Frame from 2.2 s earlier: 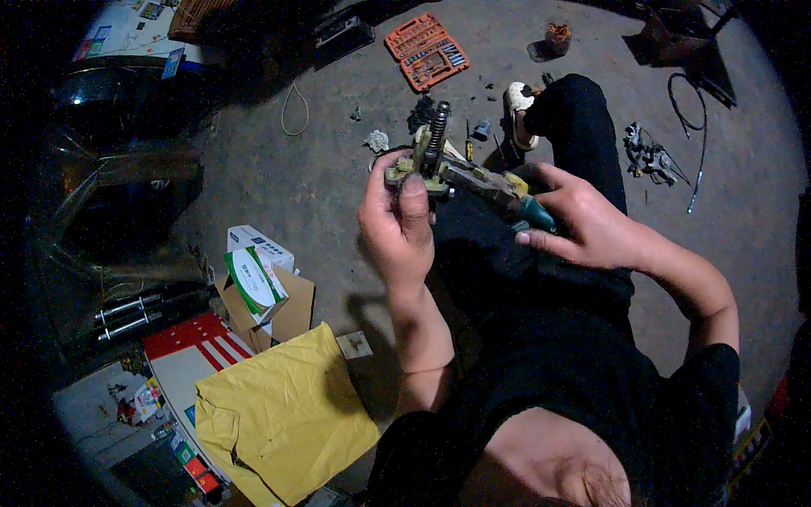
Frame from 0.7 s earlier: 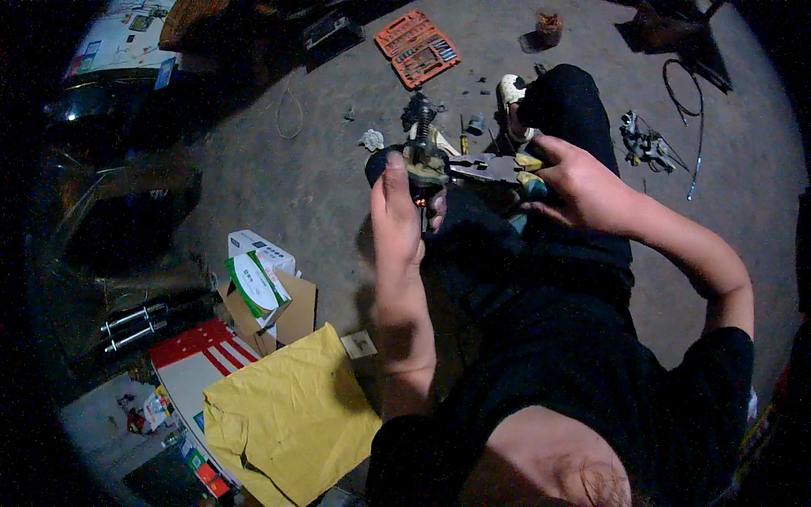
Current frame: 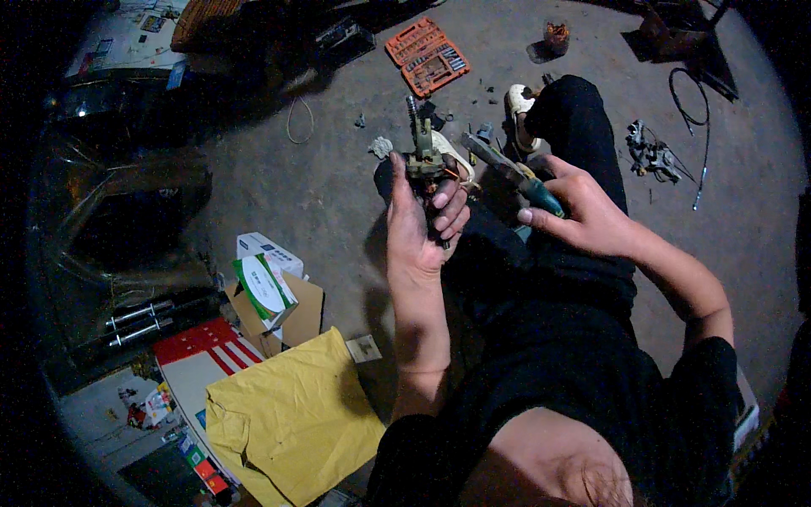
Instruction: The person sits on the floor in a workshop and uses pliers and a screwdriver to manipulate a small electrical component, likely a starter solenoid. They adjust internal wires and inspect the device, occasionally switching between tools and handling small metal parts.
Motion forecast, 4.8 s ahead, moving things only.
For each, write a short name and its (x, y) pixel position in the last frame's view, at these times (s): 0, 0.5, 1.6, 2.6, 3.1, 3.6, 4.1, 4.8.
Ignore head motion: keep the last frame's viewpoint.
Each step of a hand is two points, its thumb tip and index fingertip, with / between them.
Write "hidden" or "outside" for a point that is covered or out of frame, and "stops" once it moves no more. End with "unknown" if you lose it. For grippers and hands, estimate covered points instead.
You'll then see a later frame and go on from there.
small motor armature with worm shaft and plastic housing: (424, 161) (421, 159) (385, 79) (380, 80) (378, 80) (411, 111) (420, 129) (425, 130)
pliers with teal and yellow handles: (520, 179) (556, 142) hidden (580, 169) (580, 169) hidden hidden hidden
screwdriver with black handle and yellow collar: hidden hidden hidden hidden (498, 136) (495, 122) (507, 149) (512, 154)
left hand: (387, 153)/(450, 168) (385, 157)/(429, 177) (374, 69)/(390, 71) (360, 108)/(379, 101) (359, 78)/(389, 73) (380, 110)/(424, 113) (388, 130)/(430, 134) (413, 125)/(440, 144)
right hand: (526, 221)/(539, 205) (561, 184)/(561, 168) (630, 96)/(634, 105) (497, 237)/(503, 234) (488, 146)/(496, 142) (516, 135)/(501, 114) (519, 168)/(514, 139) (527, 169)/(520, 150)

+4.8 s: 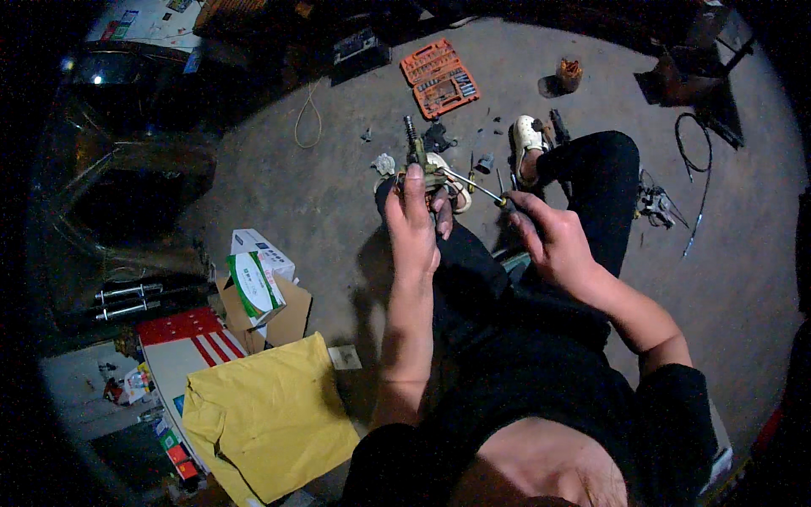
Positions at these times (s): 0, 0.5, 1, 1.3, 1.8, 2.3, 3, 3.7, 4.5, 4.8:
small motor armature with worm shaft and plastic housing: (422, 172) (422, 184) (420, 191) (424, 200) (407, 187) (405, 192) (430, 194) (427, 200) (425, 193) (401, 193)
screwdriver with black handle and yellow collar: (502, 203) (510, 200) (508, 197) (515, 197) (490, 209) (494, 225) (492, 176) (521, 207) (509, 196) (502, 237)
copper wire pieces with small metal contacts: hidden hidden hidden hidden hidden hidden (464, 199) (482, 221) hidden hidden
left hand: (411, 168)/(435, 186) (416, 175)/(431, 192) (415, 180)/(429, 198) (421, 187)/(431, 202) (374, 175)/(422, 189) (363, 186)/(428, 188) (379, 192)/(442, 194) (408, 198)/(436, 191) (403, 197)/(436, 187) (390, 197)/(403, 189)
right hand: (515, 218)/(511, 199) (522, 210)/(518, 199) (521, 207)/(518, 198) (525, 204)/(521, 195) (506, 228)/(497, 196) (510, 242)/(496, 207) (472, 222)/(485, 178) (499, 235)/(498, 224) (508, 220)/(504, 206) (518, 247)/(513, 232)

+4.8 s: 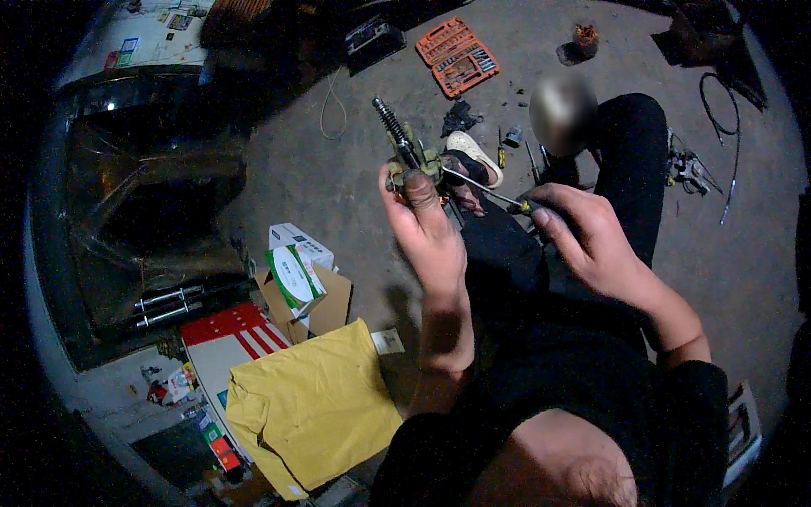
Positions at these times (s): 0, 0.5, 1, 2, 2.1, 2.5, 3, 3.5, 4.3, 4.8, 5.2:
small motor armature with worm shaft and plastic housing: (416, 170) (412, 171) (414, 176) (413, 164) (413, 164) (416, 172) (451, 167) (440, 162) (441, 165) (433, 162) (418, 163)
screwdriver with black handle and yellow collar: (523, 207) (521, 204) (514, 207) (520, 157) (520, 156) (519, 154) (492, 177) (485, 161) (450, 216) (434, 216) (492, 209)
copper wire pieces with small metal contacts: hidden hidden hidden (482, 171) (481, 172) (490, 176) hidden hidden hidden (403, 198) (376, 194)
left hand: (404, 175)/(419, 166) (414, 177)/(403, 156) (435, 178)/(398, 162) (365, 170)/(431, 152) (365, 171)/(432, 153) (359, 183)/(434, 158) (402, 196)/(426, 148) (436, 184)/(411, 147) (440, 167)/(406, 144) (413, 178)/(405, 141) (383, 184)/(400, 150)
right hand: (541, 216)/(535, 202) (537, 211)/(530, 203) (518, 217)/(522, 222) (508, 185)/(508, 176) (507, 187)/(506, 176) (506, 187)/(512, 158) (461, 215)/(470, 179) (460, 197)/(461, 185) (451, 235)/(456, 205) (446, 238)/(451, 195) (504, 225)/(509, 193)

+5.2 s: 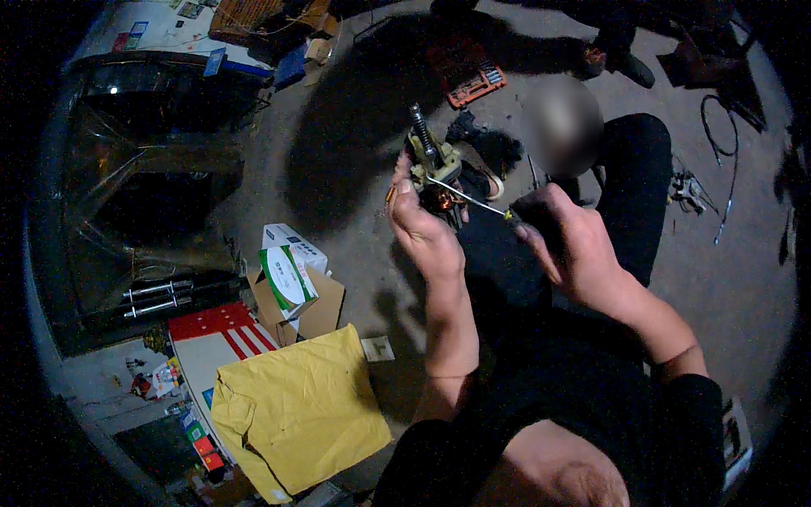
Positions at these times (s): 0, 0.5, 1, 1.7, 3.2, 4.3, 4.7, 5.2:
small motor armature with worm shaft and plastic housing: (435, 166) (439, 158) (445, 163) (455, 162) (387, 183) (416, 146) (399, 121) (445, 79)
screwdriver with black handle and yellow collar: (509, 215) (527, 208) (522, 204) (523, 202) (583, 148) (691, 175) hidden hidden
green-handled screwdriver: hidden hidden hidden hidden hidden (733, 174) (625, 188) (620, 184)
copper wire pieces with small metal contacts: (390, 195) (398, 190) (398, 186) (417, 186) hidden hidden hidden hidden
left hand: (399, 185)/(416, 152) (407, 178)/(415, 148) (408, 178)/(421, 149) (460, 165)/(438, 143) (361, 186)/(396, 179) (392, 149)/(419, 151) (396, 109)/(416, 111) (429, 69)/(449, 71)
right hand: (520, 231)/(527, 200) (543, 217)/(545, 190) (543, 222)/(547, 203) (522, 204)/(538, 211) (590, 147)/(576, 160) (700, 163)/(690, 159) (629, 188)/(619, 196) (613, 196)/(621, 206)

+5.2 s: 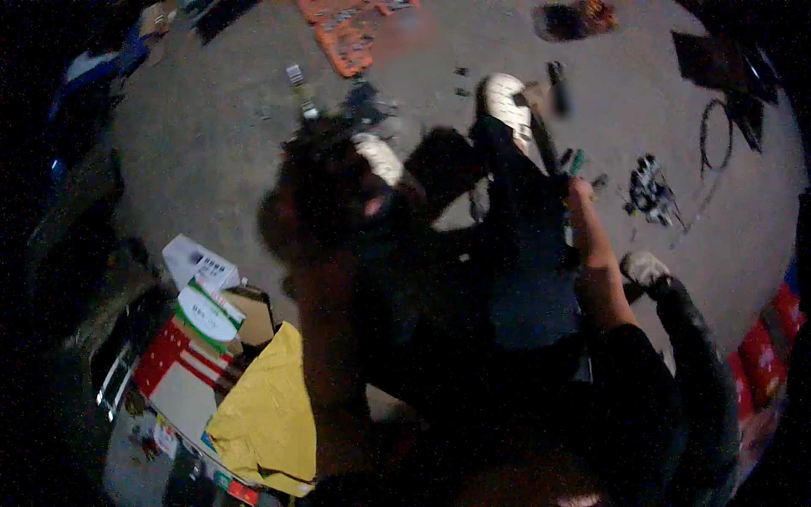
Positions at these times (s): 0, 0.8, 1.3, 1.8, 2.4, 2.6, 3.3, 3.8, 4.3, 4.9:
small motor armature with worm shaft and plastic housing: (319, 137) (327, 116) (360, 114) (392, 102) (378, 135) (365, 168) stops
screwdriver with black handle and yellow collar: hidden (489, 41) hidden hidden (389, 86) hidden hidden hidden hidden hidden
green-handled screwdriver: (575, 164) (515, 62) (558, 13) (520, 23) (410, 90) (447, 67) hidden hidden hidden hidden
copper wire pieces with small metal contacts: hidden hidden hidden hidden (312, 160) (250, 230) (216, 214) (221, 205) (282, 163) (287, 126)
left hand: (276, 155)/(327, 143) (275, 174)/(342, 124) (358, 110)/(369, 108) (398, 102)/(386, 99) (278, 166)/(298, 121) (193, 222)/(207, 180) (169, 210)/(173, 149) (223, 212)/(251, 181) (292, 189)/(316, 134) (288, 133)/(273, 100)
right hand: (565, 178)/(572, 188) (515, 127)/(492, 85) (541, 76)/(518, 62) (507, 79)/(496, 72) (399, 151)/(378, 110) (429, 123)/(425, 106) (431, 150)/(446, 138) (245, 178)/(244, 118) (292, 156)/(287, 120) (300, 122)/(318, 81)

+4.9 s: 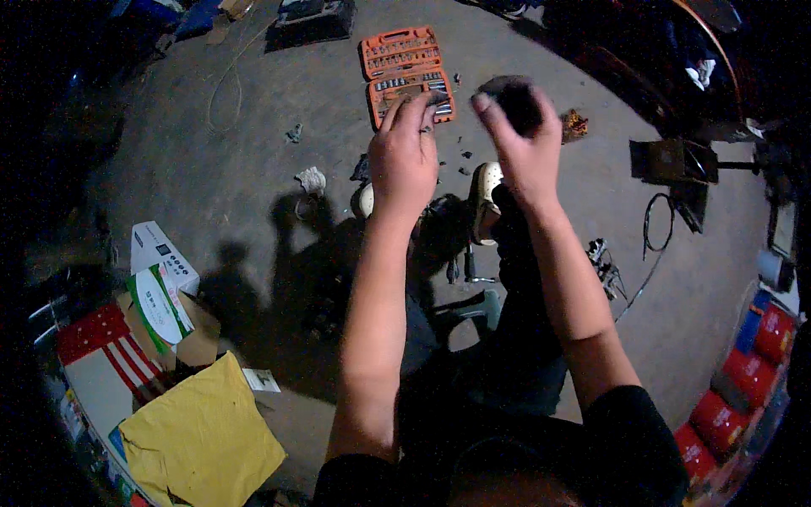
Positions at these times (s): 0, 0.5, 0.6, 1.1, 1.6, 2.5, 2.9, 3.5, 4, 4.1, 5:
copper wire pieces with small metal contacts: (428, 114) (441, 110) (445, 105) (449, 102) (441, 112) (426, 122) (435, 122) (443, 124) (428, 116) (442, 117) (419, 110)
left hand: (427, 118)/(429, 96) (442, 119)/(435, 93) (446, 117)/(438, 94) (444, 115)/(444, 101) (437, 119)/(428, 107) (415, 124)/(409, 117) (429, 125)/(423, 120) (434, 129)/(427, 119) (420, 123)/(414, 113) (428, 127)/(426, 114) (415, 113)/(411, 101)
right hand: (472, 107)/(479, 97) (463, 105)/(458, 97) (470, 98)/(466, 92) (482, 90)/(471, 87) (456, 113)/(458, 96) (443, 132)/(449, 118) (451, 134)/(456, 115) (458, 110)/(454, 124) (444, 124)/(437, 140) (458, 116)/(453, 135) (436, 120)/(441, 110)

